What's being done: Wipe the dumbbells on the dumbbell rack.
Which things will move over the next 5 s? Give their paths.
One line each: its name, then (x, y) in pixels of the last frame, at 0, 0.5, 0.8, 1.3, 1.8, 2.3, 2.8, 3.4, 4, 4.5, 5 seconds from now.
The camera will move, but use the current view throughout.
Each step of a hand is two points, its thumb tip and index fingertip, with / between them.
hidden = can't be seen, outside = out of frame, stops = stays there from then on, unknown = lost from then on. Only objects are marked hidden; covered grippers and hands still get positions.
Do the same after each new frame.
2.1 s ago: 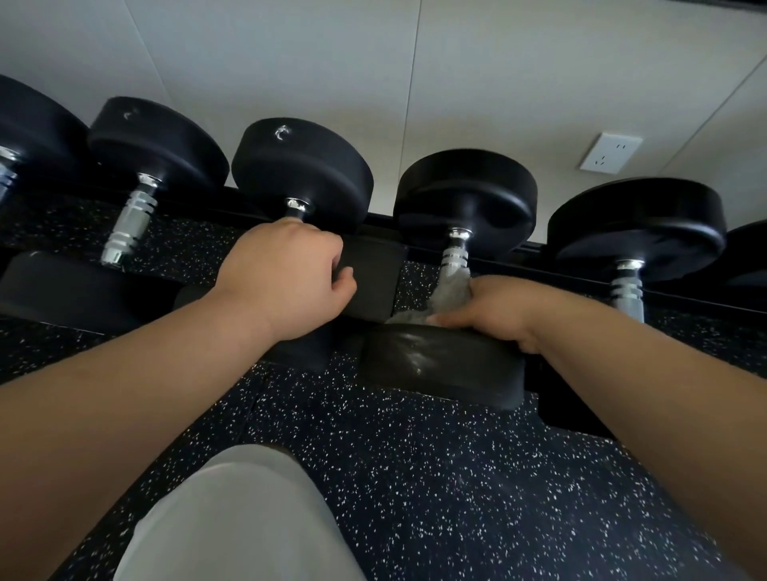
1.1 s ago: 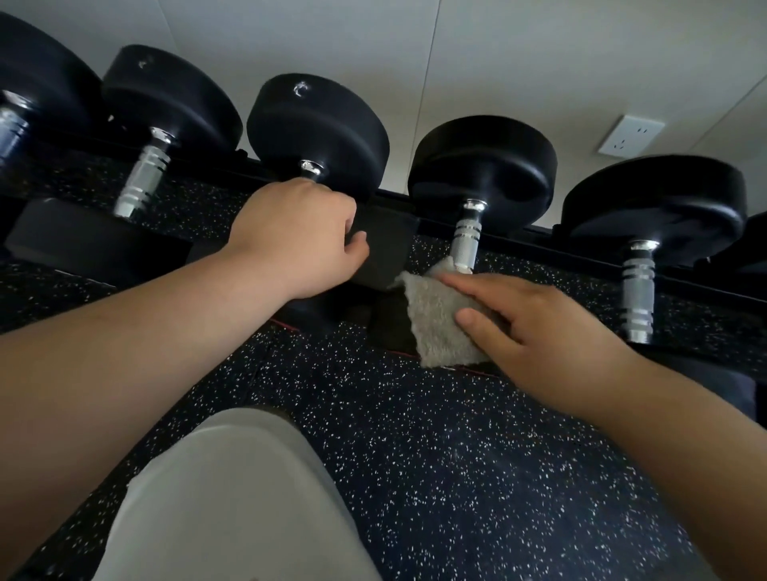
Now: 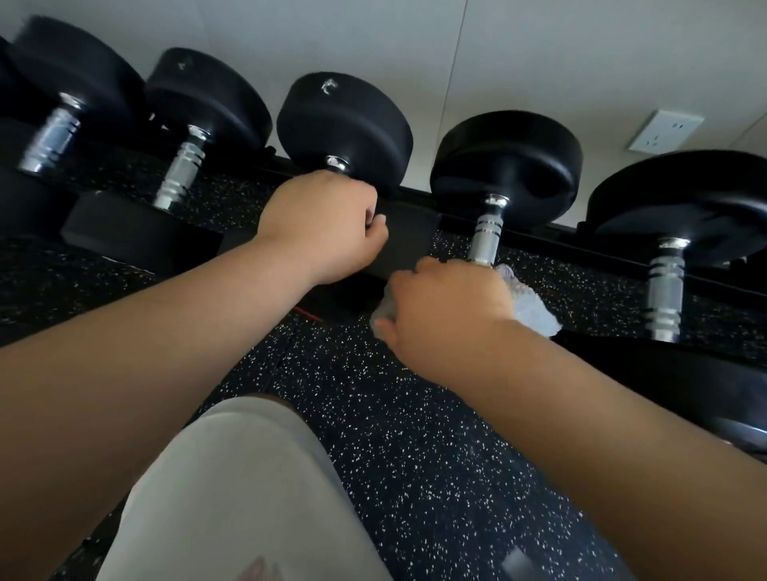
gray cleaning cloth: (523, 305) (439, 319) (506, 302) (516, 336) (522, 352) (484, 308) (485, 339) (463, 309) (516, 327) (425, 244) (332, 233)
left hand: (386, 217)/(360, 231) (391, 231)/(368, 232) (388, 224)/(365, 232) (390, 225)/(370, 234) (386, 228)/(372, 237) (387, 224)/(369, 232) (384, 223)/(369, 235) (386, 220)/(366, 228) (382, 220)/(366, 228) (379, 202)/(365, 214) (190, 203)/(184, 197)
right hand: (380, 308)/(404, 293) (432, 337)/(453, 274) (372, 306)/(391, 285) (502, 360)/(536, 287) (519, 362)/(558, 303) (494, 311)/(501, 272) (504, 329)/(513, 279) (444, 307)/(469, 259) (503, 329)/(532, 285) (423, 293)/(436, 243) (321, 265)/(327, 232)

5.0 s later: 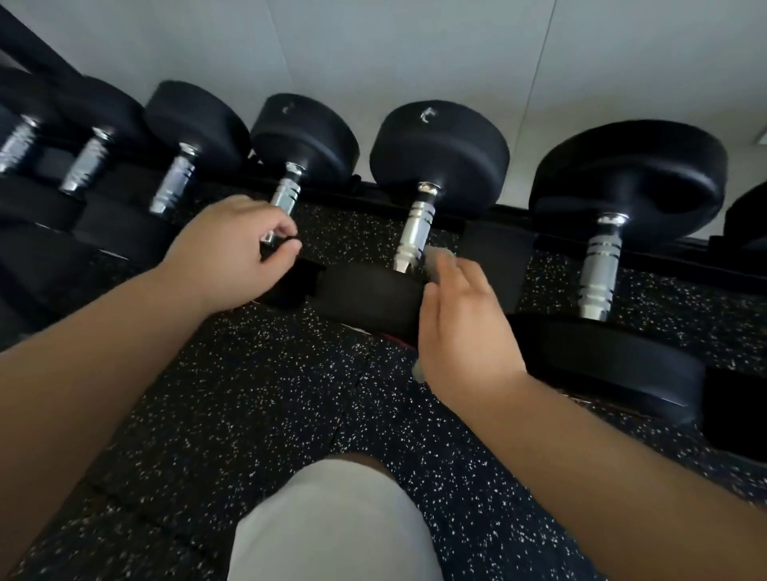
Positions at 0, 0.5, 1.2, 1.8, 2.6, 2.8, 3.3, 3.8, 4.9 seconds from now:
gray cleaning cloth: (434, 264) (421, 302) (312, 269) (364, 325) (344, 315) (353, 302) (354, 285) (403, 306) (434, 295)
left hand: (298, 239)/(291, 233) (304, 252)/(291, 246) (295, 243)/(289, 243) (288, 238)/(286, 242) (282, 237)/(281, 246) (281, 238)/(282, 245) (288, 243)/(283, 247) (292, 244)/(287, 247) (289, 244)/(289, 244)
right hand: (424, 297)/(428, 262) (298, 292)/(311, 224) (282, 288)/(334, 259) (304, 297)/(318, 280) (314, 277)/(323, 285) (364, 294)/(350, 282) (341, 295)/(360, 252) (394, 306)/(429, 261) (400, 288)/(477, 272)

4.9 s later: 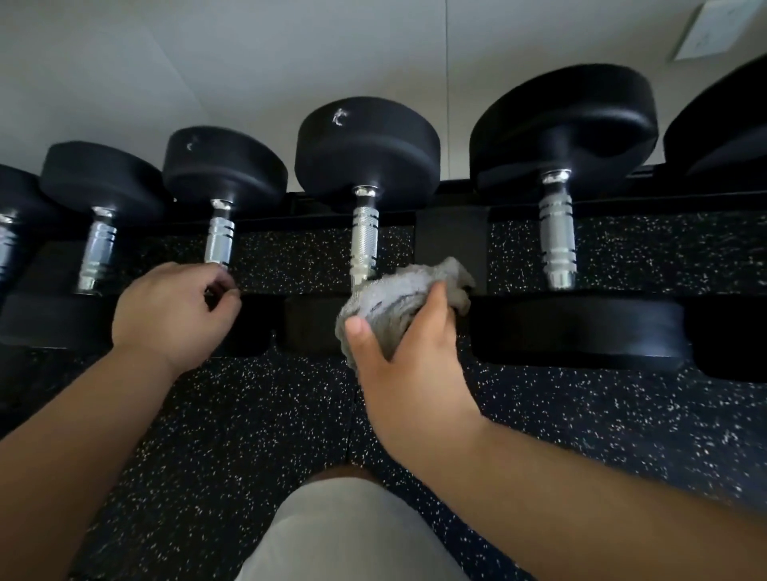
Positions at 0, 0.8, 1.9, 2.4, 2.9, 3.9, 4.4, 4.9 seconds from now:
gray cleaning cloth: (395, 305) (354, 275) (346, 149) (322, 160) (332, 159) (300, 179) (335, 187) (324, 145)
right hand: (355, 311)/(434, 268) (361, 288)/(365, 270) (359, 70)/(342, 105) (328, 174)/(310, 102) (351, 148)/(340, 113) (272, 185)/(295, 168) (306, 185)/(296, 171) (347, 185)/(306, 108)

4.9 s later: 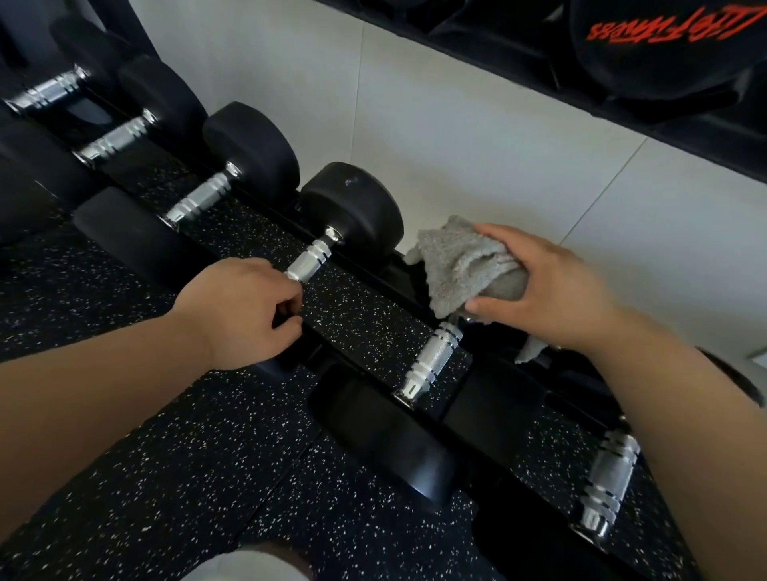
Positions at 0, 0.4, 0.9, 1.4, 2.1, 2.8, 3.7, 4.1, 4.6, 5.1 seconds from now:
gray cleaning cloth: (467, 266) (452, 272) (471, 297) (474, 295) (454, 289) (462, 293) (454, 283) (437, 262) (463, 217) (357, 219)
right hand: (465, 311)/(471, 228) (440, 256)/(448, 237) (497, 228)/(472, 223) (465, 241)/(478, 244) (462, 236)/(492, 236) (444, 225)/(474, 241) (462, 209)/(476, 242) (457, 225)/(458, 234) (368, 223)/(373, 237) (309, 214)/(313, 234)

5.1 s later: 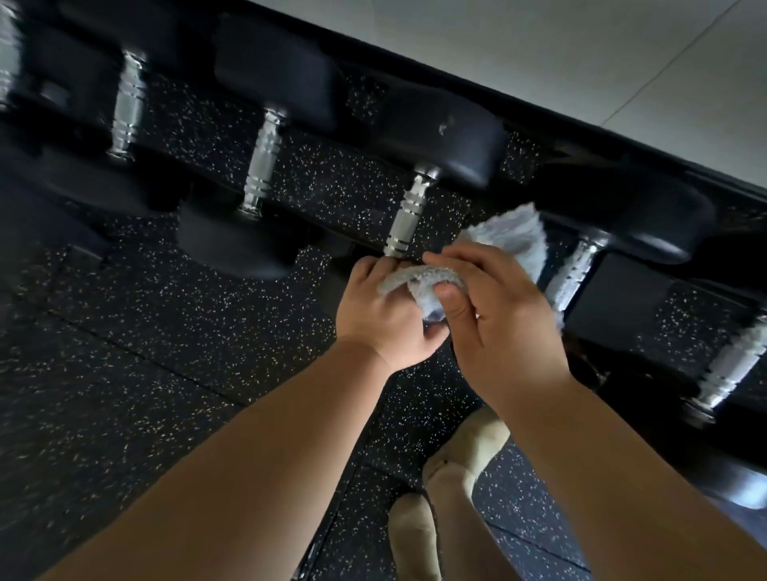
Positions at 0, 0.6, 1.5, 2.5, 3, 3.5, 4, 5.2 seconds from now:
gray cleaning cloth: (494, 246) (444, 232) (390, 212) (395, 229) (381, 240) (372, 243) (371, 235) (396, 256)
left hand: (437, 309)/(423, 295) (424, 311)/(417, 304) (312, 242)/(286, 227) (311, 242)/(283, 229) (309, 242)/(282, 229) stops
right hand: (452, 275)/(440, 254) (472, 200)/(444, 244) (407, 206)/(442, 194) (368, 256)/(383, 261) (371, 249)/(400, 242) (377, 250)/(389, 253) (310, 273)/(354, 247) (322, 275)/(336, 276)

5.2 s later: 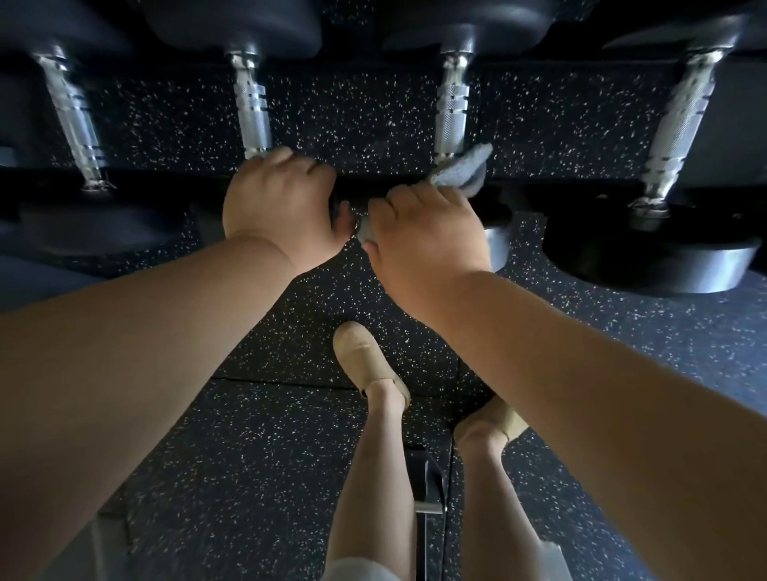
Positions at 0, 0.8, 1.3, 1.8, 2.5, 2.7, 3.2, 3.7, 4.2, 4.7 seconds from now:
gray cleaning cloth: (455, 175) (408, 235) (444, 238) (501, 251) (455, 237) (440, 233) (428, 231) (397, 266) (453, 216) (445, 240)
left hand: (340, 200)/(313, 199) (342, 201)/(316, 198) (345, 201)/(313, 197) (348, 202)/(316, 194) (348, 204)/(318, 197) (346, 204)/(316, 195) (346, 201)/(317, 194) (346, 203)/(318, 199) (345, 207)/(314, 202) (299, 155)/(280, 153)
right hand: (379, 232)/(392, 226) (381, 259)/(405, 208) (429, 253)/(455, 199) (512, 248)/(513, 233) (432, 227)/(512, 205) (400, 243)/(486, 196) (410, 225)/(479, 192) (419, 203)/(429, 197) (542, 59)/(516, 133) (476, 159)/(469, 179)

